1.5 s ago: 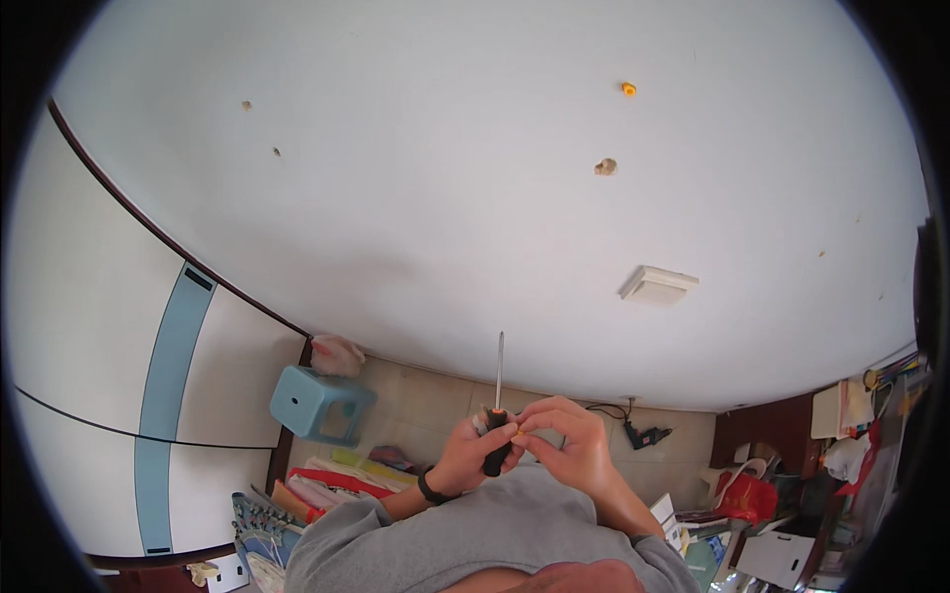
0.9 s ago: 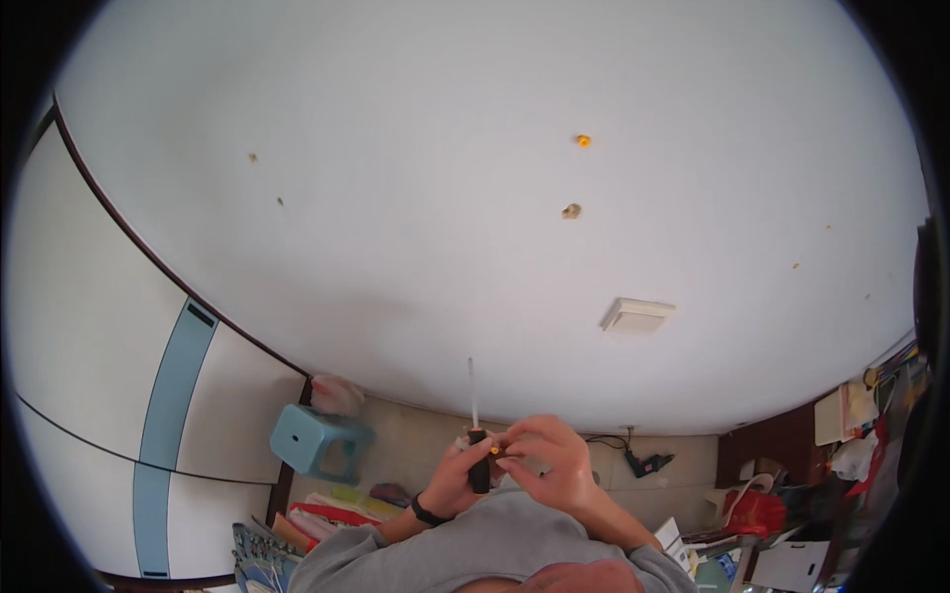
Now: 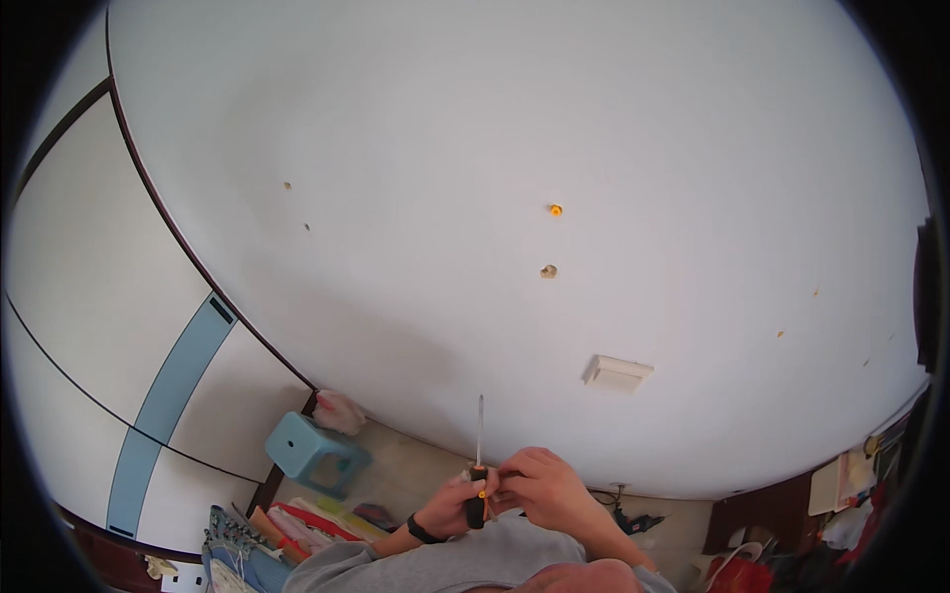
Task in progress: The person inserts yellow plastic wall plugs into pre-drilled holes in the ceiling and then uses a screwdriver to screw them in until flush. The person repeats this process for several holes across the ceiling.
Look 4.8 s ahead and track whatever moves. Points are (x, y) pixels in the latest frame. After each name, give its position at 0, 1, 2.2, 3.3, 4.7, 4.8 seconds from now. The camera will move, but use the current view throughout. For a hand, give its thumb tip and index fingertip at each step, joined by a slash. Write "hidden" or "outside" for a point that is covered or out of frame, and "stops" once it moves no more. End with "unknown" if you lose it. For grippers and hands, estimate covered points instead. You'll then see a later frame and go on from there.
black and orange screwdriver: (479, 468) (434, 463) (440, 462) (458, 450) (471, 466) (470, 471)
yellow plastic wall plug: (482, 494) (439, 491) (452, 490) (468, 480) (476, 505) (476, 510)
left hand: (478, 482)/(480, 496) (434, 479)/(441, 489) (446, 480)/(452, 487) (464, 468)/(469, 477) (470, 495)/(478, 497) (471, 500)/(478, 502)
right hand: (510, 493)/(505, 488) (602, 254)/(603, 234) (592, 226)/(580, 217) (592, 221)/(586, 218) (590, 224)/(590, 224) (588, 232)/(593, 224)

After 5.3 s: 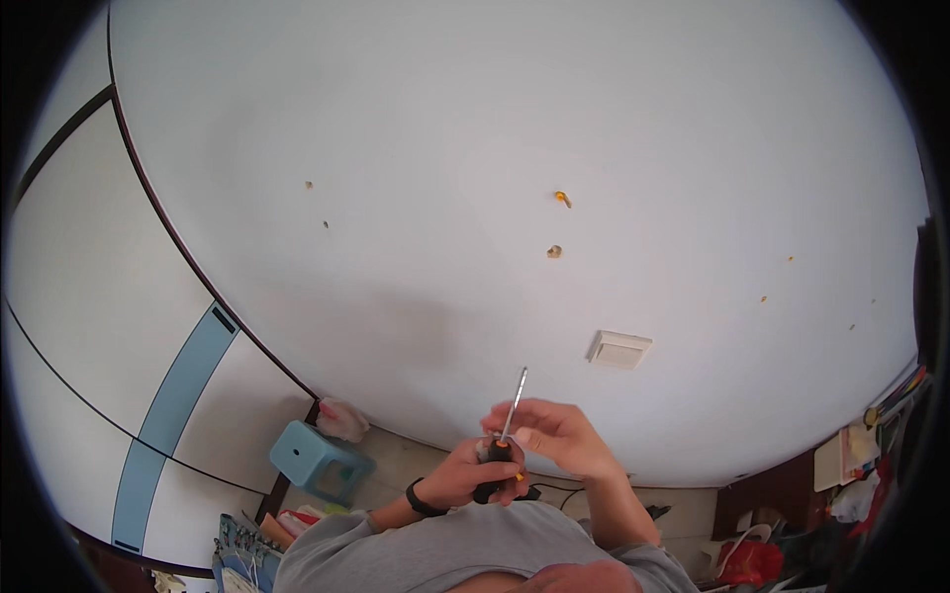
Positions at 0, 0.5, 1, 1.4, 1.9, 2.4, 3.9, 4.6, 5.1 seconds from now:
black and orange screwdriver: (502, 439) (538, 475) (517, 439) (497, 452) (602, 404) (632, 290) (603, 266) (606, 260) (627, 314)
yellow plastic wall plug: (518, 477) (535, 518) (506, 502) (486, 491) (498, 475) (409, 427) (408, 412) stops
brass screw: hidden hidden hidden hidden (496, 452) (415, 404) (413, 390) (419, 390) (422, 388)
left hand: (515, 464)/(516, 468) (539, 509)/(544, 509) (486, 495)/(488, 506) (486, 483)/(488, 492) (495, 466)/(517, 466) (410, 419)/(428, 427) (409, 402)/(427, 411) (415, 399)/(432, 411) (418, 399)/(435, 410)
right hand: (518, 428)/(500, 426) (540, 459)/(540, 470) (531, 413)/(524, 426) (489, 457)/(489, 454) (602, 412)/(600, 412) (685, 270)/(671, 251) (647, 223)/(615, 249) (642, 226)/(634, 235) (673, 283)/(648, 285)

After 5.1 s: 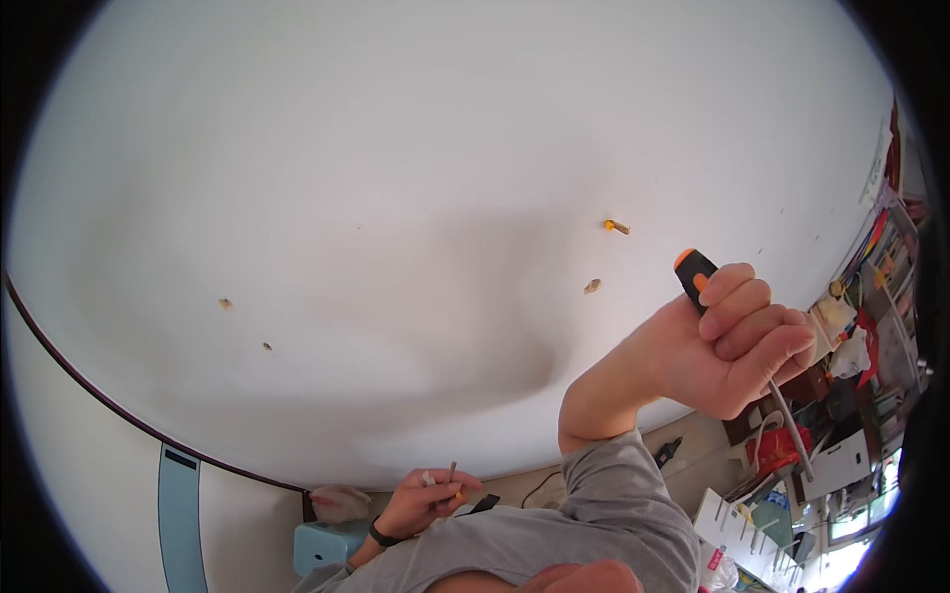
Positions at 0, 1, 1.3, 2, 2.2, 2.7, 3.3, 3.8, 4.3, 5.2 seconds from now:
black and orange screwdriver: (747, 348) (729, 315) (728, 301) (712, 285) (760, 338) (748, 337) (745, 348) (734, 333) (718, 299) (725, 313)
right hand: (787, 307)/(757, 312) (771, 274)/(734, 280) (780, 278)/(755, 287) (751, 245)/(726, 261) (808, 318)/(778, 320) (792, 312)/(776, 318) (758, 290)/(734, 287) (787, 315)/(761, 314) (771, 274)/(741, 293) (727, 260)/(707, 266)

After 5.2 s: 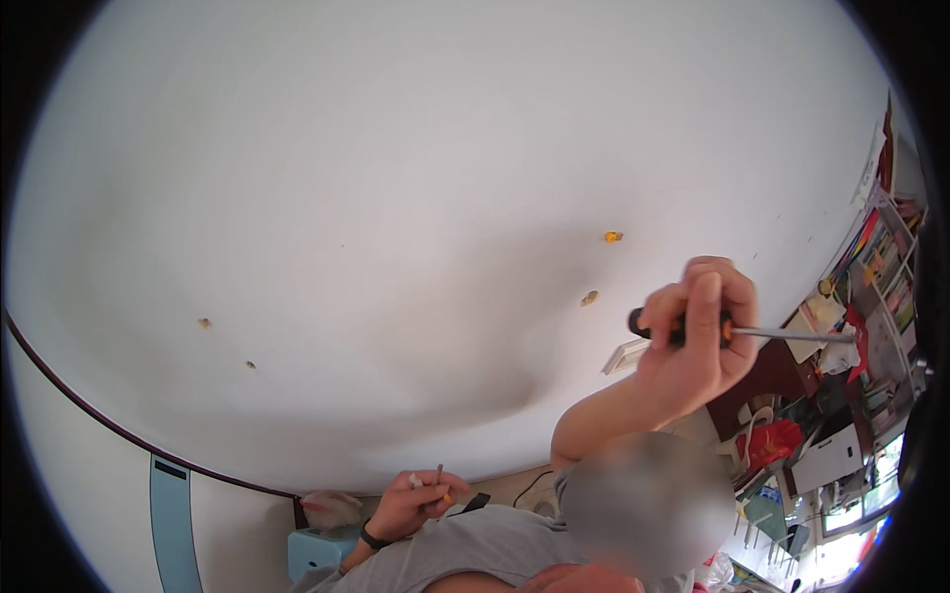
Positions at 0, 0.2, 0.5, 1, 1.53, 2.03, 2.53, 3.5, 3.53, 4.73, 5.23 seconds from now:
black and orange screwdriver: (726, 329) (709, 359) (719, 329) (720, 310) (733, 383) (717, 358) (692, 330) (673, 284) (667, 286) (496, 449) (452, 473)
brass screw: (439, 474) (443, 476) (441, 478) (438, 474) (437, 472) (438, 478) (436, 477) (441, 480) (441, 479) (454, 462) (427, 474)
left hand: (445, 489)/(463, 489) (448, 489)/(467, 491) (446, 492)/(467, 491) (443, 490)/(464, 488) (440, 485)/(461, 485) (442, 492)/(460, 494) (441, 492)/(462, 490) (442, 492)/(462, 492) (442, 493)/(463, 492) (460, 474)/(475, 476) (429, 479)/(439, 497)
right hand: (729, 274)/(708, 280) (744, 324)/(703, 342) (760, 319)/(717, 336) (750, 280)/(722, 310) (763, 345)/(716, 365) (736, 326)/(705, 354) (714, 298)/(686, 325) (638, 239)/(644, 223) (633, 239)/(638, 225) (477, 468)/(477, 463) (439, 490)/(438, 482)

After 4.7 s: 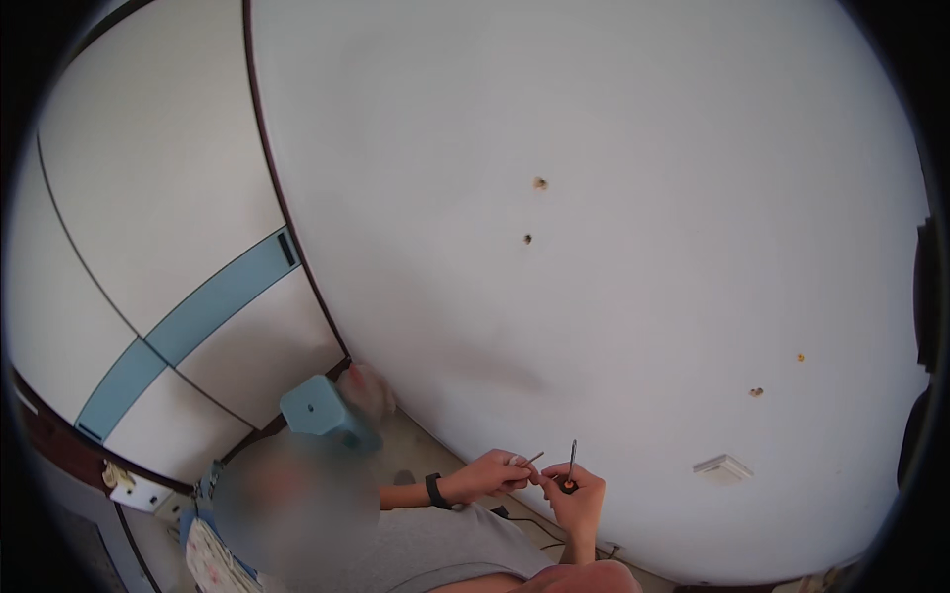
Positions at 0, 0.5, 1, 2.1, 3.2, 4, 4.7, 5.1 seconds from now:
black and orange screwdriver: (570, 477) (525, 465) (489, 460) (510, 480) (584, 291) (573, 298) (573, 302) (571, 327)
yellow plastic wall plug: hidden hidden (440, 422) (482, 455) (549, 251) (551, 254) (557, 257) (549, 285)
brass screw: (534, 458) (507, 448) (460, 397) (472, 414) (452, 407) (447, 404) (447, 397) (446, 393)
left hand: (529, 470)/(535, 482) (504, 453)/(494, 472) (455, 403)/(467, 421) (470, 422)/(488, 439) (436, 410)/(456, 422) (433, 405)/(449, 418) unknown
right hand: (542, 478)/(546, 475) (502, 467)/(507, 461) (467, 447)/(471, 443) (485, 460)/(491, 457) (549, 263)/(555, 261) (548, 267)/(552, 259) (557, 270)/(559, 263) (544, 299)/(545, 293)

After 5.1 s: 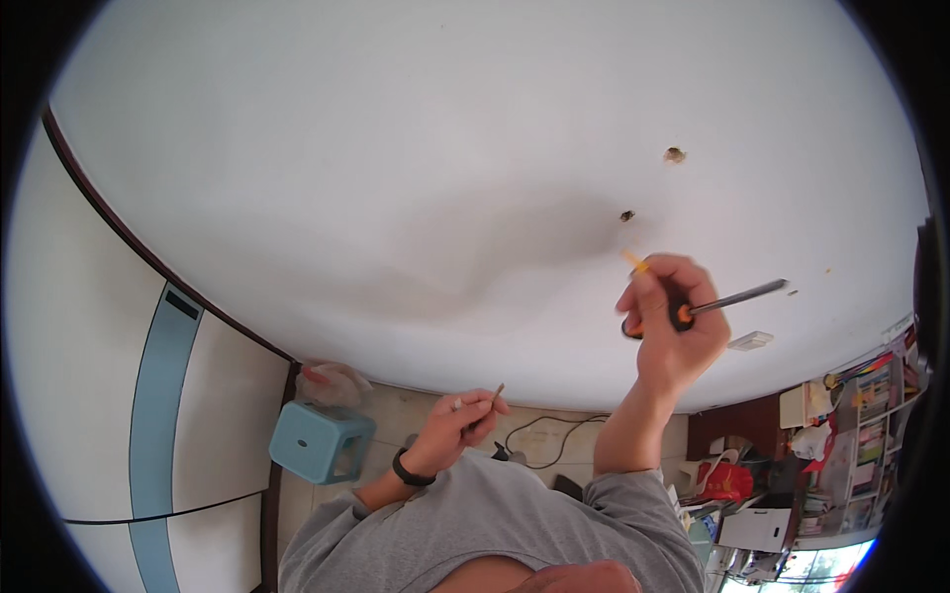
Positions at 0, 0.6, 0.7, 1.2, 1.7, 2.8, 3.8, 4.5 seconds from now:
black and orange screwdriver: (690, 311) (566, 388) (572, 384) (685, 420) (720, 351) (747, 261) (746, 262) (731, 277)
yellow plastic wall plug: (637, 262) (519, 370) (503, 375) (503, 399) (501, 405) (498, 408) stops
brass screw: (497, 393) (495, 350) (483, 350) (491, 372) (488, 377) (485, 382) stops
left hand: (486, 400)/(504, 406) (504, 361)/(516, 369) (494, 363)/(504, 372) (494, 388)/(499, 396) (493, 392)/(499, 403) (490, 396)/(496, 406) stops
right hand: (633, 279)/(639, 275) (542, 398)/(548, 368) (556, 410)/(561, 371) (664, 450)/(668, 403) (710, 366)/(703, 317) (739, 225)/(712, 232) (739, 221)/(707, 232) (718, 242)/(694, 242)

